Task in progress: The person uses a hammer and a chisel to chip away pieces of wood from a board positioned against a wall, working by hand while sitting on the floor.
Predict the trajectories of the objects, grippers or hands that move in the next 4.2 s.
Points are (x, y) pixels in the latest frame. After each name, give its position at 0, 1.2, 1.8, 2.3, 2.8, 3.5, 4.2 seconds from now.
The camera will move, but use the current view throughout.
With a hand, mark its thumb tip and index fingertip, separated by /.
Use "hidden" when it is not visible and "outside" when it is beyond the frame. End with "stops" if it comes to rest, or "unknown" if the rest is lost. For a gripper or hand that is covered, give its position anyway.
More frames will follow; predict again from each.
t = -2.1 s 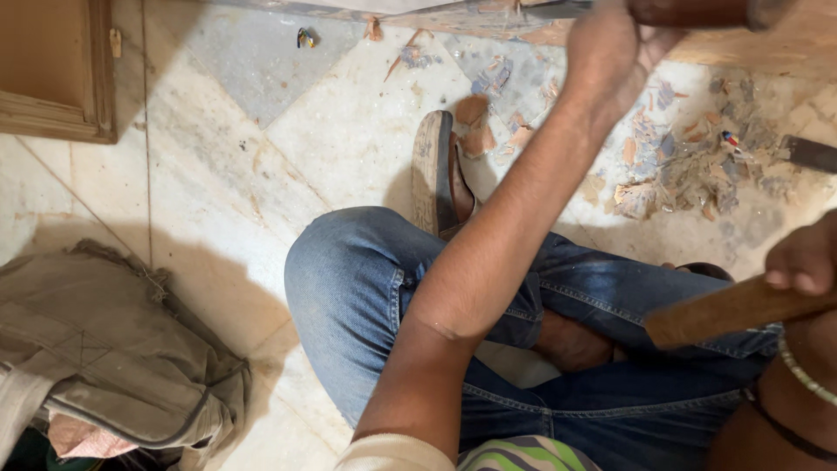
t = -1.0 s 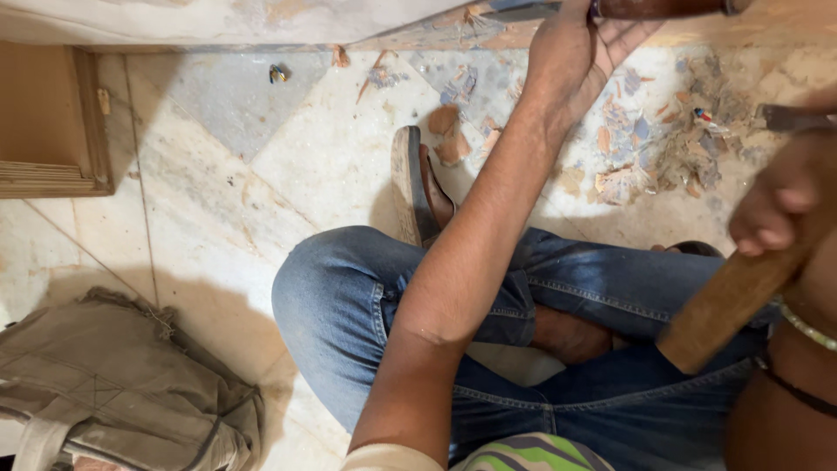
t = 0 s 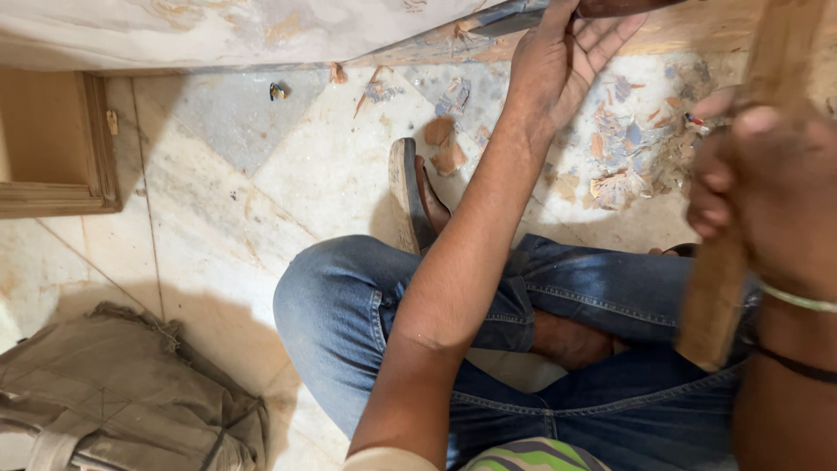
chisel with brown wooden handle: (591, 5) (596, 13) (601, 97) (609, 27) (618, 37) (587, 30) (621, 34)
wooden-handled hammer: (765, 131) (783, 221) (776, 157) (805, 267) (795, 258) (727, 170) (792, 232)
left hand: outside outside/(609, 2) (592, 68)/(595, 72) (586, 1)/(627, 20) (602, 7)/(640, 31) (574, 12)/(608, 26) (615, 10)/(641, 28)
right hand: (818, 172)/(790, 174) (812, 166)/(782, 190) (797, 138)/(748, 144) outside/(807, 186) outside/(825, 232) (790, 210)/(768, 227) (823, 210)/(792, 176)

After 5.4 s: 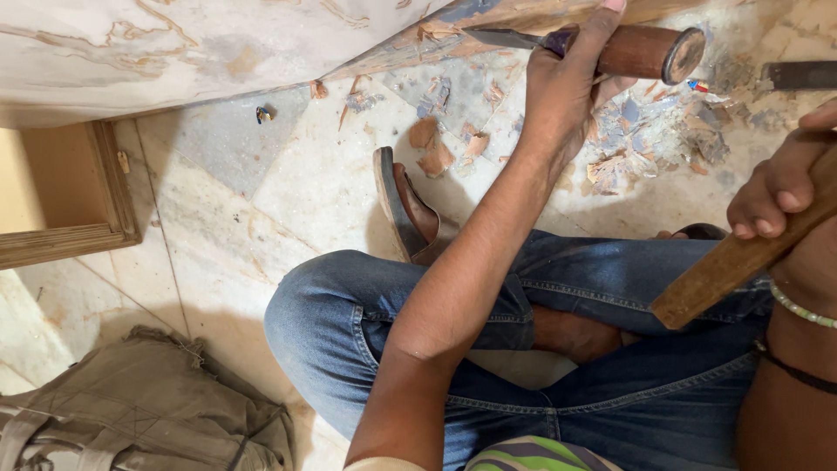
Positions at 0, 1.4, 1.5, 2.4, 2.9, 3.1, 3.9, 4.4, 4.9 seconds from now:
chisel with brown wooden handle: (582, 47) (569, 39) (569, 38) (539, 28) (553, 28) (551, 27) (547, 24) (542, 24) (549, 24)
wooden-handled hammer: (811, 196) (743, 148) (809, 175) (741, 155) (778, 156) (765, 142) (714, 139) (819, 131) (778, 131)
left hand: (603, 17)/(615, 28) (577, 11)/(597, 19) (573, 19)/(598, 24) (560, 21)/(587, 18) (552, 24)/(574, 29) (548, 26)/(569, 18) (543, 28)/(560, 15) (535, 29)/(553, 17) (542, 29)/(561, 16)
right hand: (827, 182)/(796, 206) (748, 148)/(696, 161) outside/(747, 186) (746, 164)/(710, 173) outside/(784, 148) (750, 119)/(667, 138) (766, 91)/(659, 136) outside/(756, 118) (775, 125)/(729, 114)

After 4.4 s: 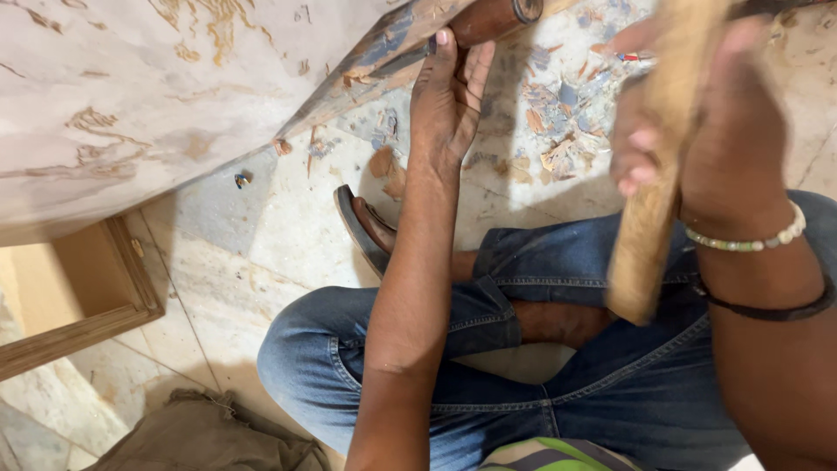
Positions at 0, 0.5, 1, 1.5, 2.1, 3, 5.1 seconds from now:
chisel with brown wooden handle: (451, 37) (458, 36) (455, 49) (464, 103) (478, 58) (496, 20) hidden
wooden-handled hammer: (677, 105) (651, 108) (628, 126) (665, 95) (692, 98) (644, 100) (550, 103)
left hand: (443, 43)/(462, 28) (450, 42)/(468, 27) (448, 49)/(465, 33) (448, 91)/(465, 89) (464, 42)/(492, 46) (498, 2)/(523, 13) unknown
right hand: (747, 59)/(630, 100) (639, 105)/(619, 97) (682, 77)/(593, 114) (746, 79)/(645, 101) (757, 82)/(684, 97) (716, 58)/(634, 105) (536, 123)/(552, 130)

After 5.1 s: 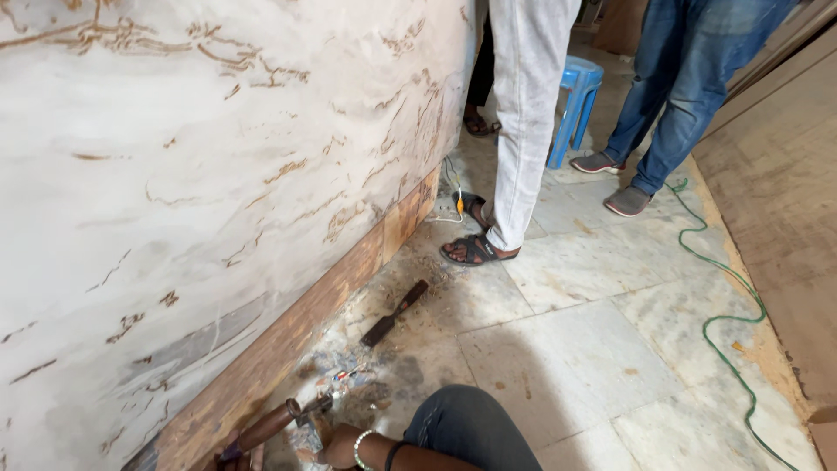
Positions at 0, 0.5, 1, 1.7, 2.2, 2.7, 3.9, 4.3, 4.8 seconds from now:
chisel with brown wooden handle: hidden outside outside (243, 459) (236, 459) (236, 464) (252, 460) (254, 458) (257, 454)
wooden-handled hammer: (311, 442) outside stops
right hand: (317, 457)/(337, 450) (291, 428)/(293, 442) outside/(252, 457) (265, 445)/(263, 426) (261, 446)/(261, 425) (264, 451)/(262, 432) (277, 448)/(280, 425) (278, 447)/(282, 424) (282, 443)/(286, 420)

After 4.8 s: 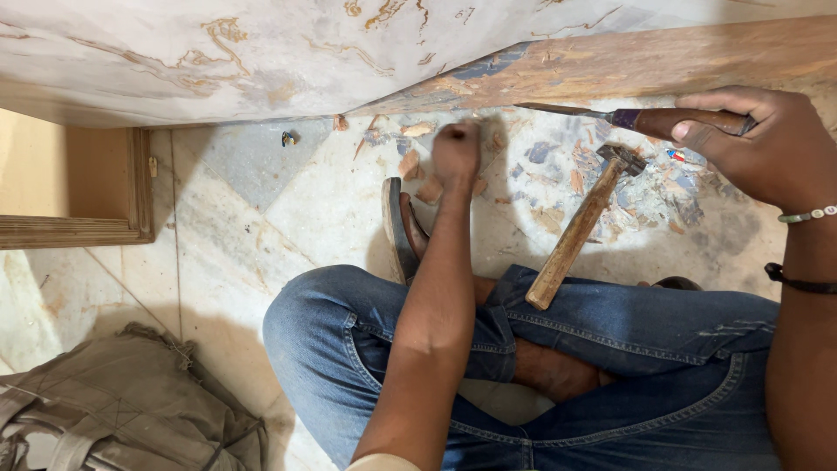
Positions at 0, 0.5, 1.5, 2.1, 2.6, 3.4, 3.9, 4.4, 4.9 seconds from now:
chisel with brown wooden handle: (633, 119) (618, 112) (583, 83) (589, 92) (544, 104) (582, 97) (582, 87) (549, 115) (603, 171)
wooden-handled hammer: (585, 216) (585, 216) (681, 212) (736, 191) (736, 187) (711, 198) (704, 192) (746, 197) (713, 212)
left hand: (475, 127)/(471, 134) (613, 94)/(636, 106) (570, 66)/(602, 69) (579, 72)/(605, 80) (532, 96)/(554, 90) (570, 79)/(603, 83) (570, 73)/(599, 81) (547, 105)/(571, 105) (581, 154)/(612, 165)
right hand: (677, 132)/(691, 113) (644, 118)/(663, 104) (674, 184)/(660, 179) (775, 171)/(736, 156) (776, 173)/(750, 143) (746, 203)/(719, 229) (767, 190)/(721, 216) (774, 188)/(737, 198) (731, 187)/(703, 187)

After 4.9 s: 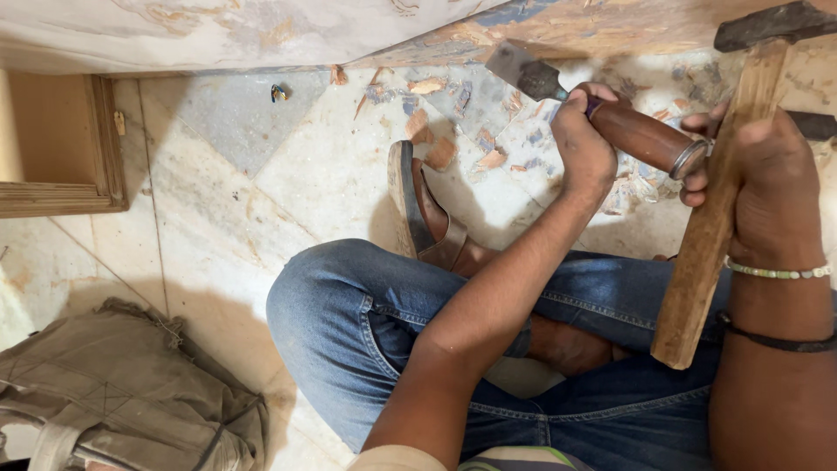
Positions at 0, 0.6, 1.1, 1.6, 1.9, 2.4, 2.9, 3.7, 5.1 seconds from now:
chisel with brown wooden handle: (602, 113) (592, 102) (565, 71) (533, 70) (561, 71) (556, 70) (554, 73) (557, 76) (555, 80)
wooden-handled hammer: (732, 157) (741, 140) (728, 195) (708, 197) (712, 193) (670, 188) (676, 193) (706, 185) (663, 199)
left hand: (577, 93)/(611, 106) (556, 80)/(579, 77) (538, 51)/(554, 50) (507, 53)/(527, 49) (535, 51)/(553, 45) (529, 48)/(548, 45) (530, 53)/(550, 52) stops
right hand: (756, 126)/(718, 128) (700, 134)/(734, 122) (735, 188)/(716, 176) (702, 196)/(697, 174) (687, 205)/(694, 180) (634, 188)/(635, 171) (628, 192)/(629, 169) (707, 179)/(685, 172) (663, 188)/(652, 180)

